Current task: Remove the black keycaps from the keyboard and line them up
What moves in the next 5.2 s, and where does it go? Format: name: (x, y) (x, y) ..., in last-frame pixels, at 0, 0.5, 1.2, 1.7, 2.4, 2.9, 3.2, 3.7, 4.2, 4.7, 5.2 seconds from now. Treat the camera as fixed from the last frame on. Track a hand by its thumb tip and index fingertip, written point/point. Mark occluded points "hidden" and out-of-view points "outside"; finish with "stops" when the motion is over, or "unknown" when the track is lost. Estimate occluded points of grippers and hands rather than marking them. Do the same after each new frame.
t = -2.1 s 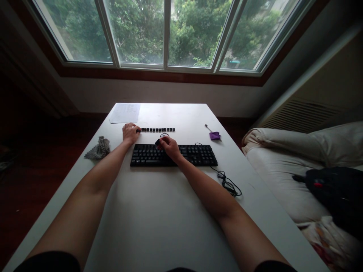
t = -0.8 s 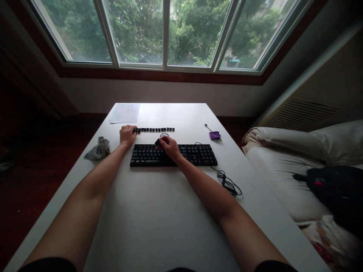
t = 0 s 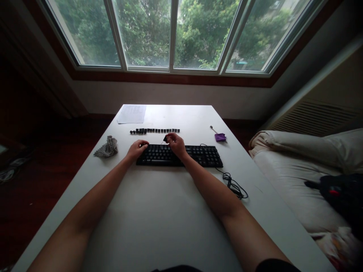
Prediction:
black keyboard: (179, 156) (179, 155) (177, 155) (174, 155) stops
black keycap puller: (166, 139) (163, 140) (162, 142) (161, 143) (159, 144) (159, 144) (159, 144) (158, 144) (159, 145) stops
black keycap: hidden hidden hidden hidden hidden hidden (153, 145) (153, 147) (152, 145) (143, 138) (149, 136)
left hand: (146, 145)/(148, 144) (150, 149)/(151, 146) (156, 167)/(159, 151) (153, 166)/(155, 150) (152, 153)/(154, 146) (152, 151)/(155, 147) (152, 150)/(154, 145) (151, 149)/(155, 146) (150, 149)/(154, 144) (143, 140)/(145, 136) (149, 137)/(150, 135)
right hand: (167, 138)/(166, 137) (164, 138)/(162, 138) (163, 141)/(161, 141) (163, 142)/(163, 141) (162, 144)/(164, 143) (162, 144)/(163, 143) (162, 144)/(163, 143) (161, 145)/(162, 143) (162, 144)/(163, 143) stops

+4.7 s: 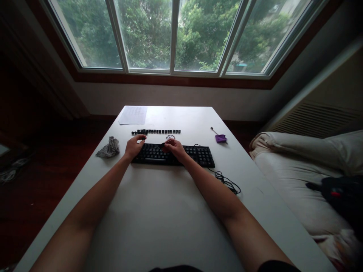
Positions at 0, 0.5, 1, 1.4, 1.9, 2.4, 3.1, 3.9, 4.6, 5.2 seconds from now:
black keycap: (144, 139) (150, 137) (150, 135) stops
left hand: (144, 141)/(146, 137) (150, 138)/(151, 136) (151, 136)/(152, 136) (150, 134)/(151, 133) (150, 133)/(151, 132) (155, 145)/(155, 144) (155, 150)/(155, 145) (155, 150)/(155, 145) (156, 149)/(159, 145) (158, 151)/(160, 148)
right hand: (163, 144)/(165, 144) (164, 144)/(166, 144) (164, 143)/(167, 144) (165, 144)/(167, 144) (165, 144)/(167, 143) (170, 137)/(171, 136) (161, 137)/(160, 134) (163, 141)/(164, 142) (166, 142)/(169, 142) (167, 143)/(169, 144)

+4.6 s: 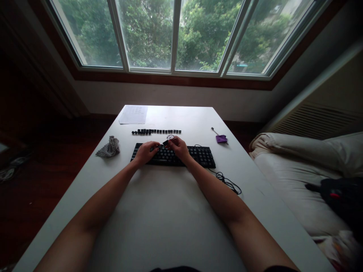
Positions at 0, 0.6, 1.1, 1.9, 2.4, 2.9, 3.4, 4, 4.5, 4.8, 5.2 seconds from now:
black keycap puller: (166, 143) (167, 144) (173, 142) stops
left hand: (157, 149)/(160, 145) (159, 151)/(161, 148) (160, 153)/(162, 149) (159, 153)/(162, 151) (161, 155)/(164, 154) (160, 156)/(164, 153) (161, 157)/(164, 153) stops
right hand: (168, 142)/(171, 142) (169, 143)/(170, 144) (176, 140)/(177, 141) stops

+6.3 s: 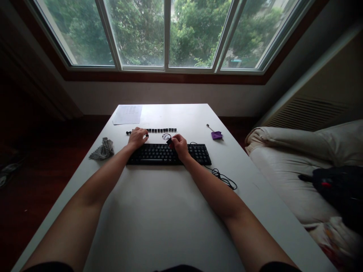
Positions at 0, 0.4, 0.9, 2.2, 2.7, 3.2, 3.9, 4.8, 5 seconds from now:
black keycap puller: (169, 141) (170, 141) (169, 141) (168, 138) (161, 140) (160, 144) (163, 143) stops
left hand: (148, 138)/(148, 136) (149, 135)/(149, 133) (149, 135)/(149, 133) (150, 136)/(151, 133) (159, 150)/(158, 146) (158, 151)/(158, 146) (158, 151)/(159, 147) (153, 148)/(156, 147) (151, 148)/(155, 146)
right hand: (173, 138)/(173, 140) (173, 138)/(173, 139) (172, 138)/(173, 140) (170, 135)/(171, 137) (162, 138)/(161, 139) (160, 142)/(160, 144) (165, 141)/(167, 141) stops

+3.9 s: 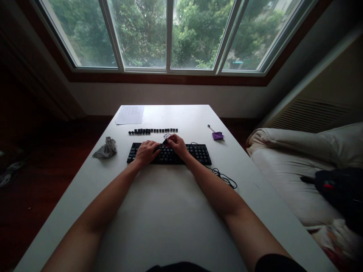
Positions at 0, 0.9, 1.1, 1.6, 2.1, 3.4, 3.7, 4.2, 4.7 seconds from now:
black keycap: hidden (157, 145) (155, 145) (153, 143) (152, 139) (152, 131) stops
left hand: (160, 150)/(161, 146) (155, 147)/(158, 146) (153, 147)/(157, 145) (154, 147)/(155, 141) (152, 140)/(154, 137) (153, 133)/(155, 131) (153, 133)/(154, 131) (156, 136)/(156, 135) (160, 150)/(160, 145)

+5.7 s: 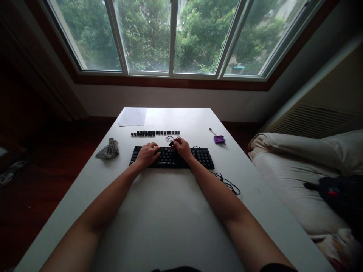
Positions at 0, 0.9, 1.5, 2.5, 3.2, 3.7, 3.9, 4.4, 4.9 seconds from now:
black keycap: hidden (162, 149) (162, 148) (156, 136) stops
left hand: (160, 153)/(161, 150) (161, 150)/(164, 149) (161, 150)/(163, 147) (156, 138)/(159, 136) (157, 137)/(160, 135) (159, 136)/(160, 135) (159, 135)/(160, 134) (159, 135)/(160, 133) (161, 143)/(161, 142)

